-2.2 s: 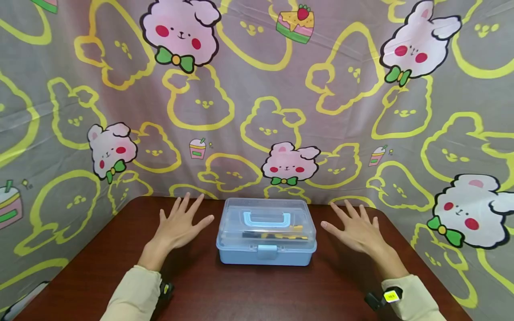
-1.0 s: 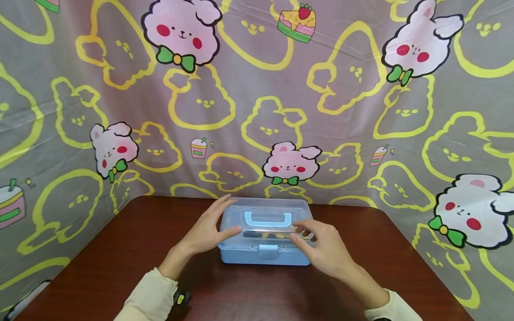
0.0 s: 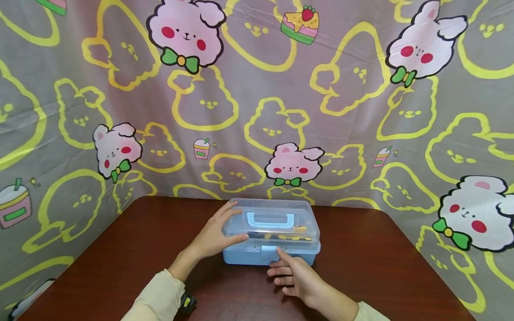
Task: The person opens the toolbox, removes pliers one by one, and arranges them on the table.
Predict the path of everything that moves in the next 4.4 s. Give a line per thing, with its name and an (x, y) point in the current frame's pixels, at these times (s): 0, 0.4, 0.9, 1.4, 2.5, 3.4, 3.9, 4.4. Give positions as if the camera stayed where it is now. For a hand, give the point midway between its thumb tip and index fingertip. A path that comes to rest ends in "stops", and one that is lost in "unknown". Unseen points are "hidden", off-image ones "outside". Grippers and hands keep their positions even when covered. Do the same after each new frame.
left hand: (245, 224) (246, 224) (246, 224) (245, 224) (244, 223) (227, 241) (228, 239) (226, 229)
right hand: (272, 259) (274, 255) (274, 256) (272, 259) (278, 267) (311, 244) (312, 241) (317, 231)

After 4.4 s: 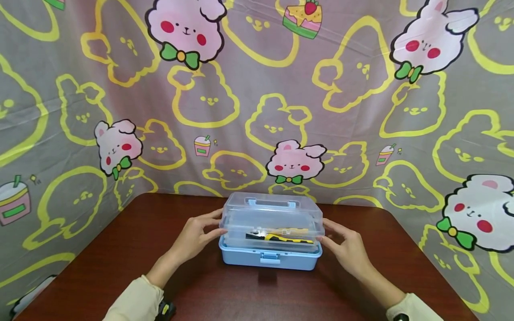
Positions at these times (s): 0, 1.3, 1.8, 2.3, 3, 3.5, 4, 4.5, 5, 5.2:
left hand: (226, 227) (225, 196) (228, 183) (230, 172) (230, 173) (229, 176) (230, 183) (232, 189) (232, 194) (232, 195)
right hand: (318, 230) (319, 205) (316, 193) (313, 180) (312, 177) (311, 178) (307, 184) (307, 190) (304, 196) (302, 199)

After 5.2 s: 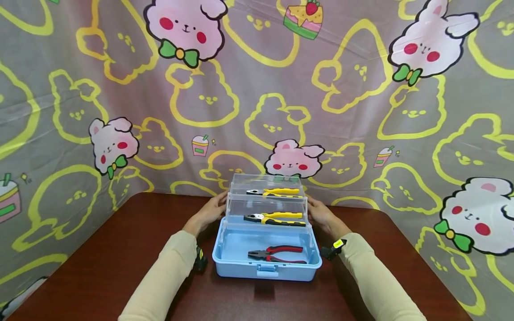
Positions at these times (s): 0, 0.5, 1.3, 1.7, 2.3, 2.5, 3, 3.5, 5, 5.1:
yellow and black pliers: (272, 193) (272, 193) (272, 193) (272, 193) (272, 193) (272, 193) (273, 193) (273, 193) (287, 184) (289, 183)
left hand: (230, 196) (230, 200) (224, 202) (224, 207) (233, 237) stops
right hand: (301, 200) (301, 204) (311, 195) (309, 189) (291, 185) (282, 191) (277, 196) (278, 198) (293, 189) (295, 188)

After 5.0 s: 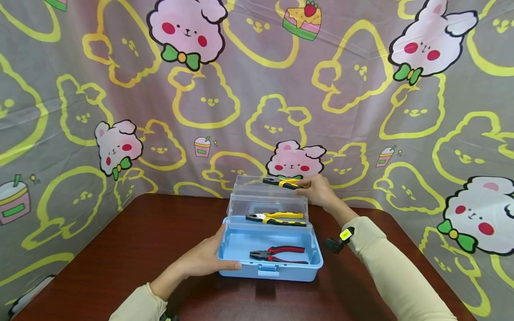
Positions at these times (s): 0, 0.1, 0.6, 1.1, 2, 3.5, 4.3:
yellow and black pliers: (288, 184) (290, 183) (306, 182) (326, 188) (346, 197) (361, 221) (360, 222)
right hand: (294, 189) (296, 189) (313, 188) (334, 194) (353, 205) (366, 228) (366, 226)

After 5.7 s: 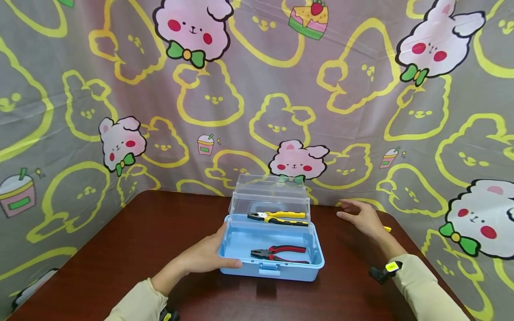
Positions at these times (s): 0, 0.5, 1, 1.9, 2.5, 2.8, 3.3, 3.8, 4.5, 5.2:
yellow and black pliers: (276, 218) (276, 218) (276, 218) (277, 218) (275, 216) (275, 217) (278, 211) (297, 208) (328, 210) (352, 217)
right hand: (339, 207) (317, 205) (296, 208) (283, 219) (281, 217) (281, 216) (284, 213) (303, 210) (334, 214) (358, 222)

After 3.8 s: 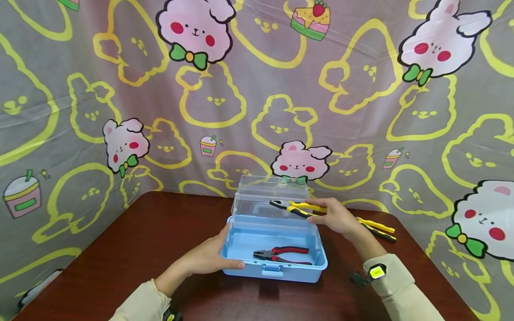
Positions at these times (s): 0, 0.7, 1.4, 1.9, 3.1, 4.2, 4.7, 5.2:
yellow and black pliers: (300, 209) (330, 211) (356, 218) (362, 225) (359, 236) stops
right hand: (305, 211) (337, 214) (361, 223) (367, 230) (363, 242) (354, 224) (344, 221) (328, 224)

